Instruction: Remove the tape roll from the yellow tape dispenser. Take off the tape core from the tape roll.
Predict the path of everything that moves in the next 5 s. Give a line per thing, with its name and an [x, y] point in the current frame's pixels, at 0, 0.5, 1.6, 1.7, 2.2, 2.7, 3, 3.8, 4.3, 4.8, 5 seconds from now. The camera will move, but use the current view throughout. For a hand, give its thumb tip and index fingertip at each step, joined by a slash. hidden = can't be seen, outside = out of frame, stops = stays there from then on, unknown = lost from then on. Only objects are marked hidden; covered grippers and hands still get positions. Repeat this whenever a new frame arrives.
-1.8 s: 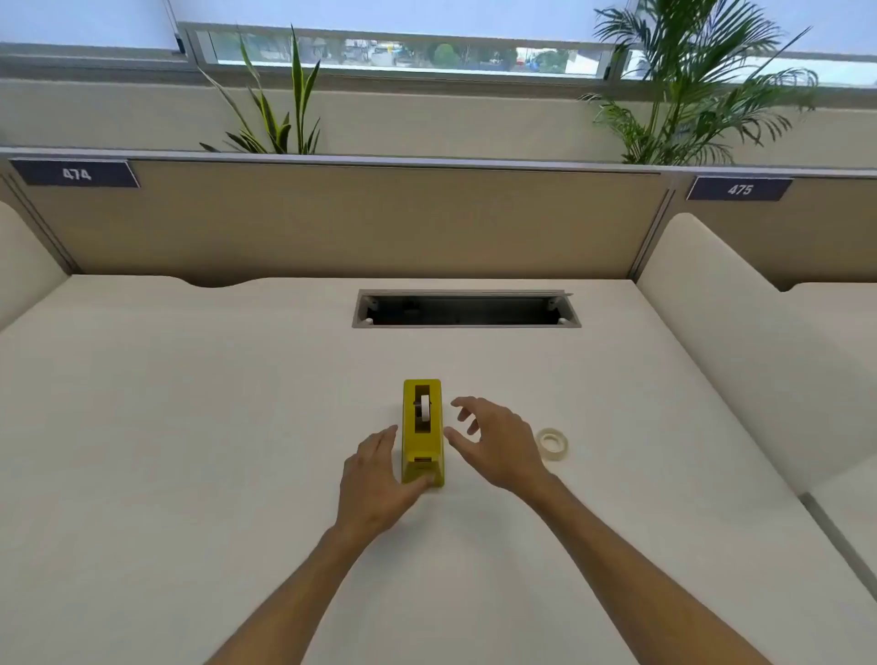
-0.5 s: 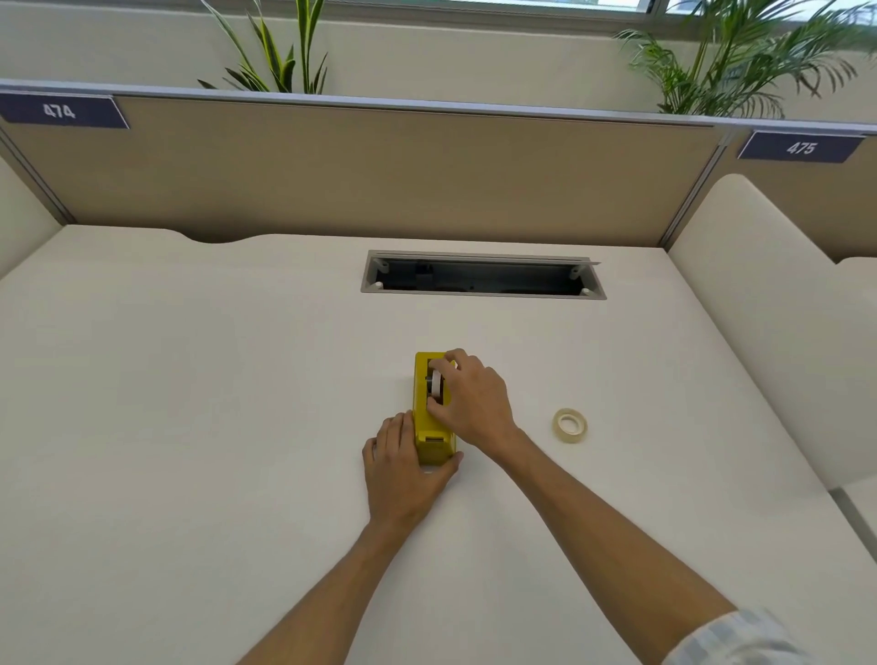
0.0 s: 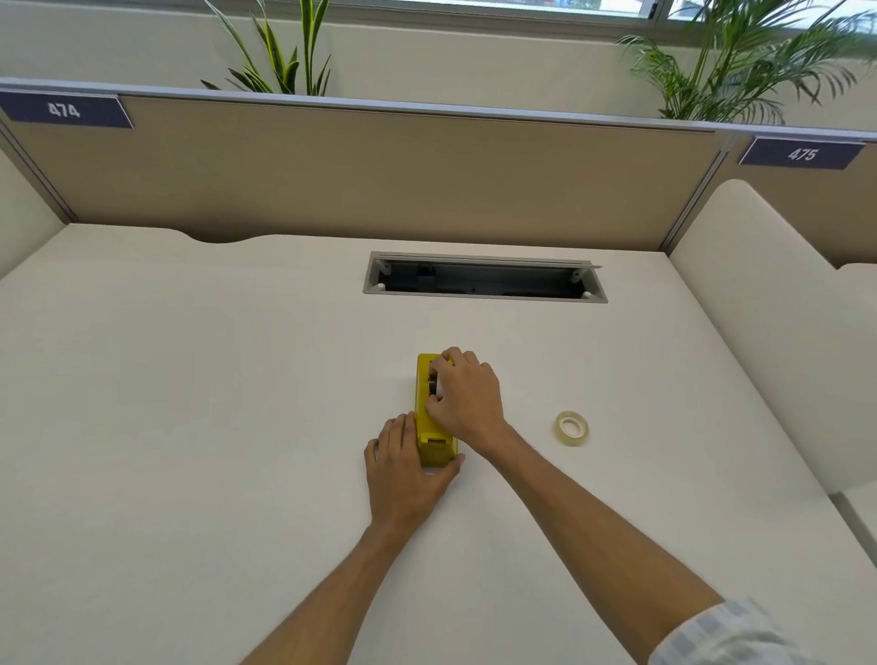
white nearly empty tape roll: [440, 385] [439, 386] [440, 383] [440, 383] [439, 383] [440, 378] [444, 387] [452, 463] [461, 479] [483, 482] [489, 474]
black plastic tape core: [433, 385] [434, 386] [434, 382] [435, 382] [434, 381] [434, 375] [436, 383] [440, 446] [445, 455] [452, 456] [454, 450]
left hand: [461, 455]/[415, 422] [462, 455]/[416, 421] [462, 455]/[415, 421] [462, 454]/[415, 422] [462, 456]/[414, 421] [464, 456]/[413, 419] [458, 465]/[407, 414] [431, 447]/[439, 427] [430, 452]/[442, 437] [440, 451]/[451, 439] [444, 444]/[454, 432]
right hand: [432, 392]/[436, 372] [430, 389]/[436, 374] [430, 388]/[433, 374] [431, 388]/[434, 379] [428, 387]/[433, 377] [422, 383]/[432, 366] [431, 389]/[436, 374] [436, 455]/[436, 437] [455, 477]/[444, 432] [467, 476]/[469, 435] [472, 472]/[480, 425]

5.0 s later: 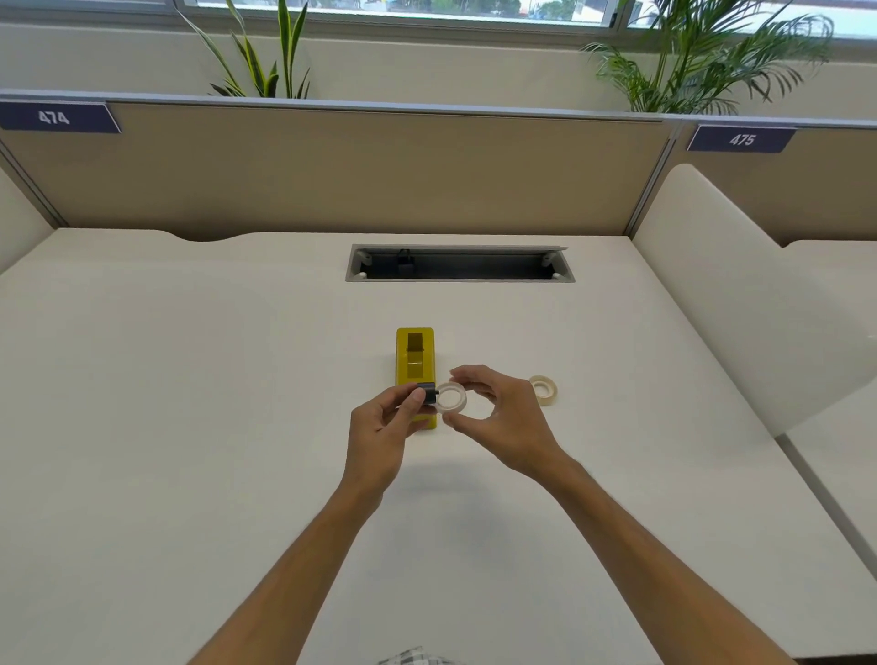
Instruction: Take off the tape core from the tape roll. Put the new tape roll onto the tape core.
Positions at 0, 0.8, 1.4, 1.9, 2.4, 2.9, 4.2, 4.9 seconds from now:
white nearly empty tape roll: [451, 398] [488, 382] stops
right hand: [444, 415]/[450, 375] [484, 400]/[497, 359] [476, 385]/[481, 357] [443, 384]/[435, 387] [436, 399]/[434, 384] [445, 399]/[445, 380] [521, 384]/[549, 374] [521, 385]/[537, 369]

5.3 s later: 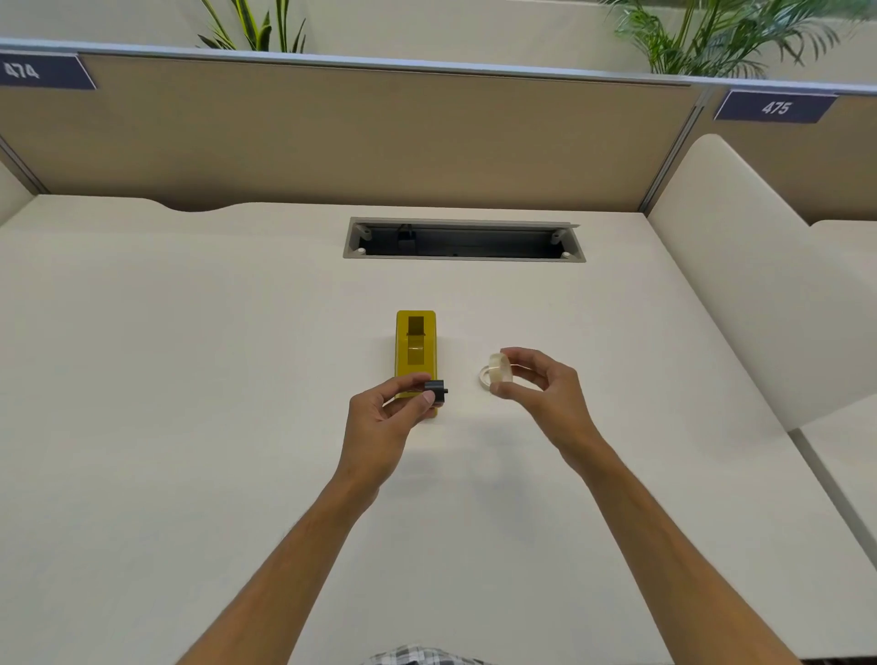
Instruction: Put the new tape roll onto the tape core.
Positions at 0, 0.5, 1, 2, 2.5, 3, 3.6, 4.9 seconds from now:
black plastic tape core: [434, 392] [443, 391] [446, 396] [444, 396] [447, 396] [446, 395] [446, 395] [420, 351]
cream full tape roll: [500, 370] [461, 400] [459, 405] [452, 402] [454, 397] [455, 398] [455, 397] [416, 349]
left hand: [427, 394]/[431, 374] [433, 392]/[438, 375] [439, 400]/[443, 379] [443, 406]/[443, 379] [446, 411]/[442, 384] [449, 414]/[442, 384] [449, 413]/[442, 382] [370, 431]/[352, 393]
right hand: [492, 390]/[499, 357] [458, 419]/[459, 372] [458, 431]/[456, 378] [451, 412]/[461, 365] [434, 401]/[459, 398] [441, 397]/[457, 397] [443, 397]/[454, 390] [419, 350]/[426, 348]

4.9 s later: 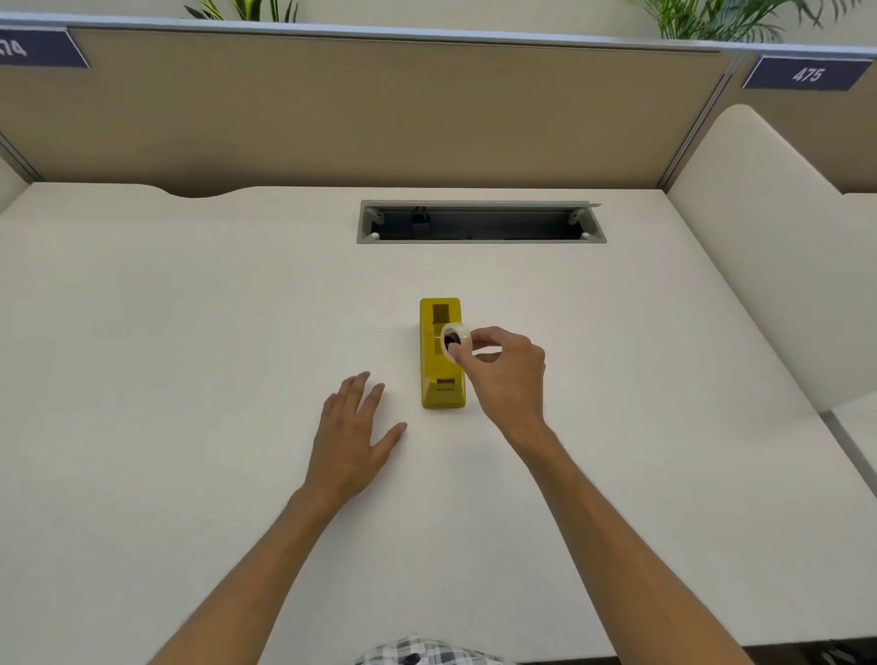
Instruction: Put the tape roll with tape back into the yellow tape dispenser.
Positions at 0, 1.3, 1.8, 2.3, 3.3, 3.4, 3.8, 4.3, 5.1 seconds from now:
black plastic tape core: [454, 341] [437, 317] [438, 319] [436, 330] stops
cream full tape roll: [456, 341] [442, 316] [443, 318] [442, 331] stops
right hand: [453, 341]/[459, 338] [436, 319]/[445, 332] [439, 327]/[451, 338] [437, 338]/[439, 318] [448, 330]/[451, 315] [444, 334]/[449, 318] [442, 325]/[451, 316] stops

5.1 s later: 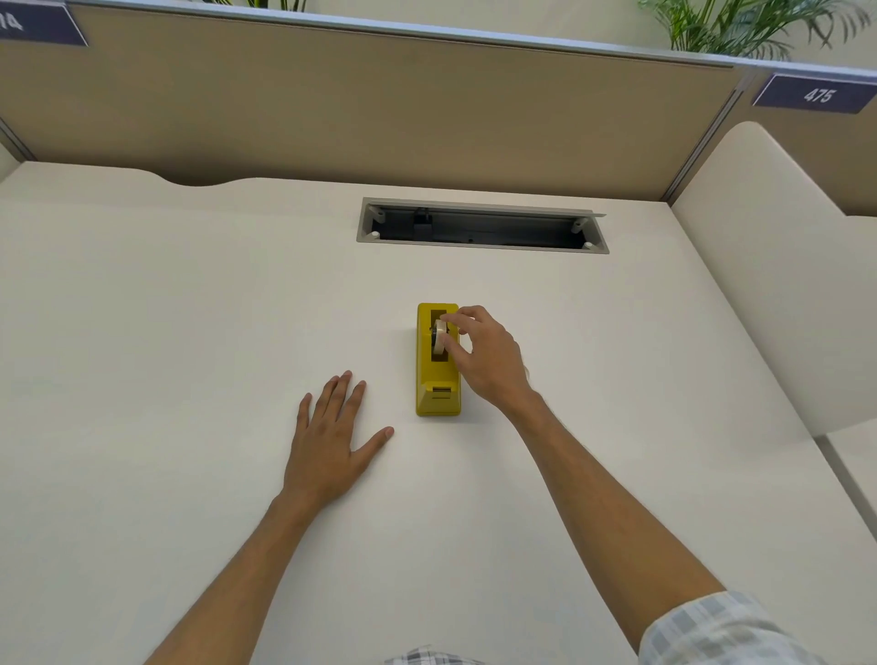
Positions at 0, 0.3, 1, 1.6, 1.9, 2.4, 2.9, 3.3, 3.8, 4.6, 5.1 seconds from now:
left hand: [385, 427]/[359, 380] [384, 427]/[360, 382] [385, 427]/[360, 380] [398, 384]/[386, 356] [443, 354]/[425, 320] [445, 338]/[445, 316] stops

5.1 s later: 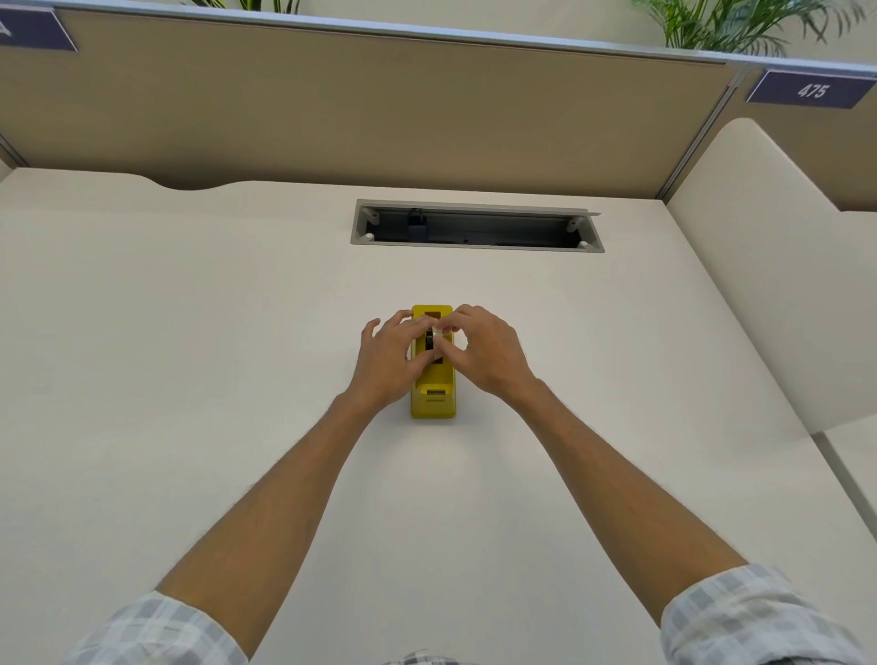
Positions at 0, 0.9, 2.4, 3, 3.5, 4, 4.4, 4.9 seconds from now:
left hand: [439, 343]/[440, 320] [439, 347]/[437, 318] [432, 344]/[438, 311] [436, 349]/[432, 313] [430, 349]/[432, 312] [425, 354]/[423, 316] stops
right hand: [437, 333]/[436, 327] [443, 324]/[443, 324] [439, 324]/[438, 321] [440, 344]/[441, 344] [439, 358]/[444, 360] [439, 371]/[442, 375] [442, 381]/[443, 385] [442, 394]/[442, 394]

